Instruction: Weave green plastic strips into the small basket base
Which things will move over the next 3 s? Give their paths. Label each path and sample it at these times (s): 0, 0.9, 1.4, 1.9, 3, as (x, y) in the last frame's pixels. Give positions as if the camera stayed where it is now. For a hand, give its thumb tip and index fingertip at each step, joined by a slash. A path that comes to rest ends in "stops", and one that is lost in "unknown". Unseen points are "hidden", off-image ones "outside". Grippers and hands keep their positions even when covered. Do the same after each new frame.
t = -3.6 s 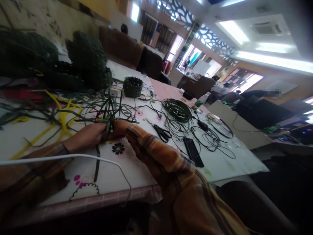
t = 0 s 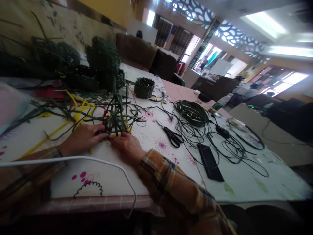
left hand: (107, 134)/(105, 135) (107, 129)/(102, 131) (109, 133)/(105, 133) (110, 131)/(108, 133) (110, 133)/(112, 132)
right hand: (114, 144)/(111, 144) (111, 148)/(109, 148) (108, 149)/(109, 150) (109, 148)/(109, 150) (106, 149)/(108, 150)

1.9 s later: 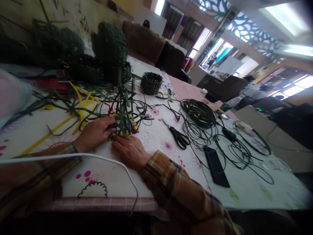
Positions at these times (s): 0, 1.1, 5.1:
small basket base with green spokes: (124, 123) (125, 124) (137, 145)
left hand: (115, 128)/(113, 130) (114, 130)/(116, 129) (113, 148)/(130, 135)
right hand: (114, 146)/(114, 148) (111, 147)/(112, 148) (195, 142)/(195, 146)

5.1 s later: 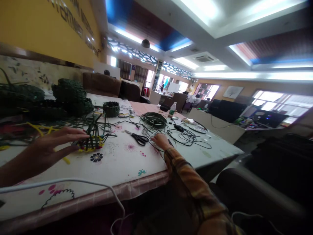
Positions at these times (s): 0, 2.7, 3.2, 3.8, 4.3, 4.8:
long thin green plastic strip: (153, 139) (158, 102) (150, 110) (123, 147) (129, 149) (131, 142)
right hand: (151, 139)/(154, 142) (156, 103)/(155, 105) (149, 112)/(149, 115) (127, 147)/(131, 149) (144, 142)/(139, 143) (158, 136)/(154, 136)

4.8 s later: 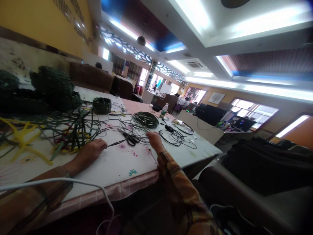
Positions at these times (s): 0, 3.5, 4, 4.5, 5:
long thin green plastic strip: (122, 141) (140, 108) (150, 103) (141, 106) (142, 95)
right hand: (150, 136)/(146, 136) (180, 105)/(177, 109) (183, 96)/(177, 99) (160, 105)/(160, 110) (163, 101)/(163, 101)

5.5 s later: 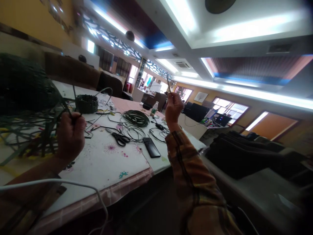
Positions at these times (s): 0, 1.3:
long thin green plastic strip: (149, 88) (172, 144)
left hand: (82, 118)/(81, 119) (127, 132)/(127, 129)
right hand: (170, 94)/(167, 96) (188, 168)/(184, 166)

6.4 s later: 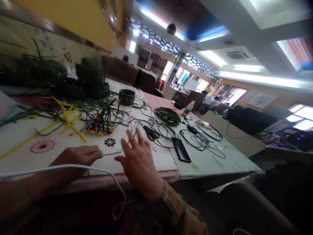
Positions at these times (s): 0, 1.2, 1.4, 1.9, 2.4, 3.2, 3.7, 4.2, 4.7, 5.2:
long thin green plastic strip: hidden (130, 135) (131, 135) (131, 135) (132, 126) (132, 126) (136, 121) (135, 120) (137, 122) (138, 126)
right hand: (116, 156)/(121, 141) (105, 149)/(109, 152) (105, 150)/(107, 153) (103, 149)/(107, 152) (118, 133)/(117, 138) (115, 121)/(113, 124) (122, 118)/(120, 123) (118, 116)/(114, 118) (114, 121)/(114, 123) (115, 127)/(113, 130)

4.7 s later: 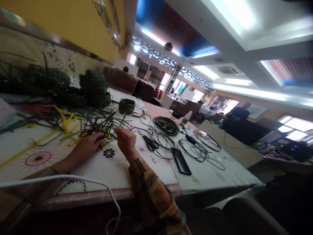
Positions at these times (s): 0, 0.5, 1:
long thin green plastic strip: (137, 132) (138, 136) (137, 141)
left hand: (104, 140)/(103, 141) (103, 140)/(101, 133) (103, 139)/(101, 135)
right hand: (115, 131)/(114, 133) (115, 137)/(113, 140) (110, 147)/(107, 148)

